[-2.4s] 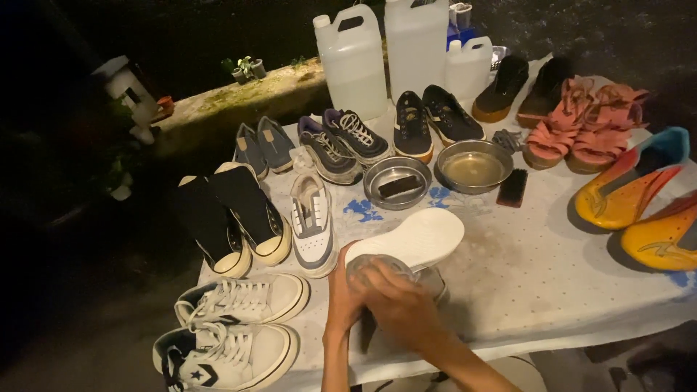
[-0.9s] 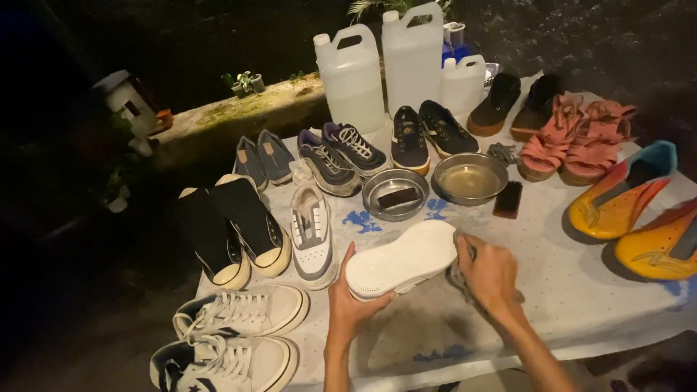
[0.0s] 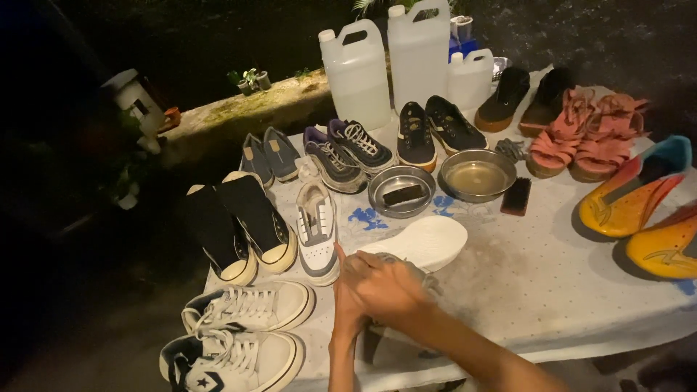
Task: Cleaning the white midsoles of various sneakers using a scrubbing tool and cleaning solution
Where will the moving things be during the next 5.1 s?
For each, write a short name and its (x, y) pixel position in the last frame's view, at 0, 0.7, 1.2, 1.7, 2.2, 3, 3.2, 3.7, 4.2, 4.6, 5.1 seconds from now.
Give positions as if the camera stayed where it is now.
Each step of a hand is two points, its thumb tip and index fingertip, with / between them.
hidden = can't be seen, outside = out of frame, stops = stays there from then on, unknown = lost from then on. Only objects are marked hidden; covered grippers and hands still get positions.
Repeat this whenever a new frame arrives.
white and gray platform sneaker: (414, 249) (406, 259) (404, 261) (405, 262) (407, 262) (409, 263) stops
gray cleaning cloth: (414, 280) (466, 254) (450, 279) (454, 266) (457, 269) (461, 272) (461, 273) (467, 267) (466, 273) (465, 275) (467, 281)
left hand: (384, 282)/(336, 242) (396, 290)/(330, 241) (402, 293)/(334, 240) (402, 296)/(336, 241) stops
right hand: (361, 284)/(348, 268) (434, 218)/(424, 214) (424, 262)/(407, 252) (427, 258)/(404, 245) (452, 262)/(413, 248) (442, 253)/(417, 245) (435, 251)/(415, 249) (437, 236)/(427, 224) (424, 256)/(409, 248) (434, 262)/(420, 258) (442, 266)/(424, 260)

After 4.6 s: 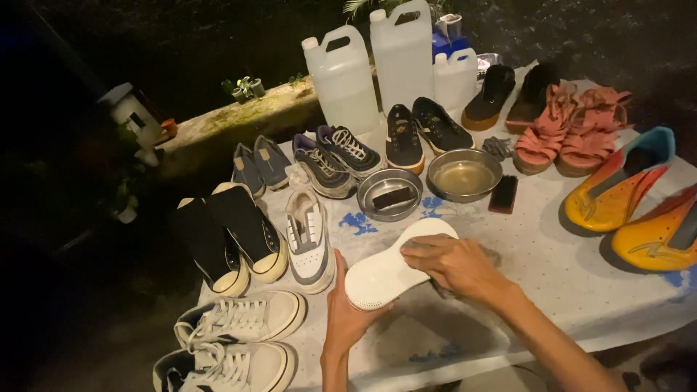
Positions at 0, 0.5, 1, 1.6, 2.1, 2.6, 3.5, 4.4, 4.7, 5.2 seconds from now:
white and gray platform sneaker: (397, 267) (399, 265) (396, 267) (400, 263) (398, 264) (392, 269) (402, 262) (404, 258) (407, 266) (415, 258)
gray cleaning cloth: (450, 278) (452, 284) (446, 277) (422, 284) (458, 275) (434, 278) (423, 331) (392, 306) (474, 278) (572, 264)
left hand: (392, 303)/(331, 248) (393, 302)/(332, 248) (393, 304)/(331, 249) (386, 307)/(331, 248) (391, 303)/(330, 249) (392, 303)/(330, 250) (392, 299)/(329, 249) (365, 289)/(330, 251) (405, 312)/(347, 254) (362, 284)/(369, 248)
right hand: (419, 265)/(405, 262) (427, 269)/(409, 264) (415, 264)/(398, 262) (387, 270)/(382, 250) (440, 236)/(432, 224) (396, 255)/(384, 240) (396, 310)/(395, 293) (368, 315)/(348, 305) (480, 260)/(473, 241) (496, 259)/(507, 218)

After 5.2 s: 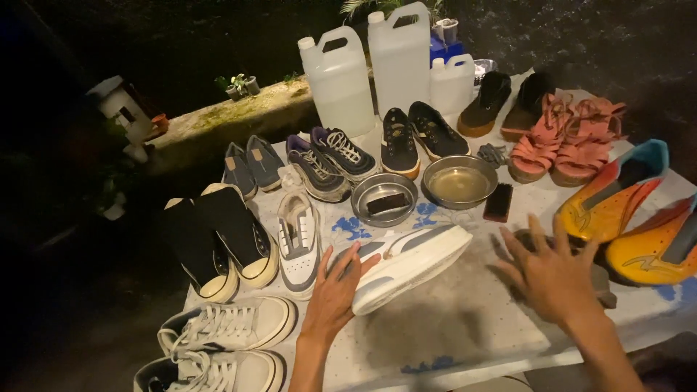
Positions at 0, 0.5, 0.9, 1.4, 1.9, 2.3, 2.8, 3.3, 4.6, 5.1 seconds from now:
white and gray platform sneaker: (408, 265) (406, 269) (406, 279) (409, 280) (413, 273) stops
gray cleaning cloth: (566, 274) (553, 263) stops
dark scrubbing brush: (386, 204) (386, 204) (386, 204) (386, 204) (381, 201) (381, 190) (382, 201) (386, 183) (379, 181) (380, 179)
left hand: (354, 289)/(362, 254) (339, 273)/(327, 238) (301, 285)/(314, 247) (363, 277)/(362, 259) (367, 269)/(366, 250) (363, 263)/(366, 246) stops
right hand: (490, 267)/(501, 225) (451, 276)/(443, 233) (450, 288)/(441, 241) (458, 263)/(446, 248) (386, 210)/(386, 198) (382, 207)/(388, 182) (388, 213)/(389, 202) (381, 199)/(376, 182) (378, 193)/(364, 172) (381, 196)/(363, 168)

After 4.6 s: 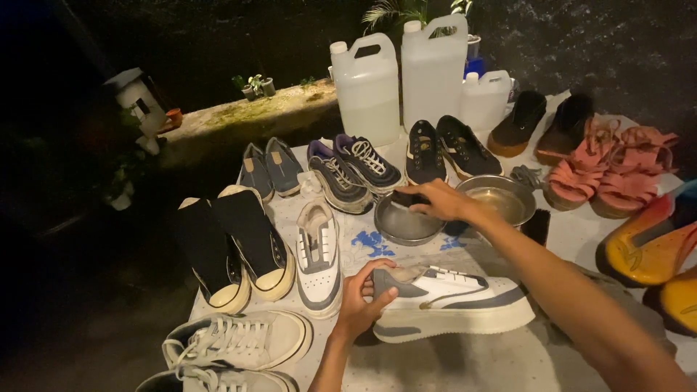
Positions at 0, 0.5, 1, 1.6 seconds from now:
dark scrubbing brush: (411, 199) (412, 197) (411, 182) (411, 180)
right hand: (409, 211)/(394, 188) (411, 214)/(394, 183) (407, 201)/(396, 165) (409, 201)/(396, 162)

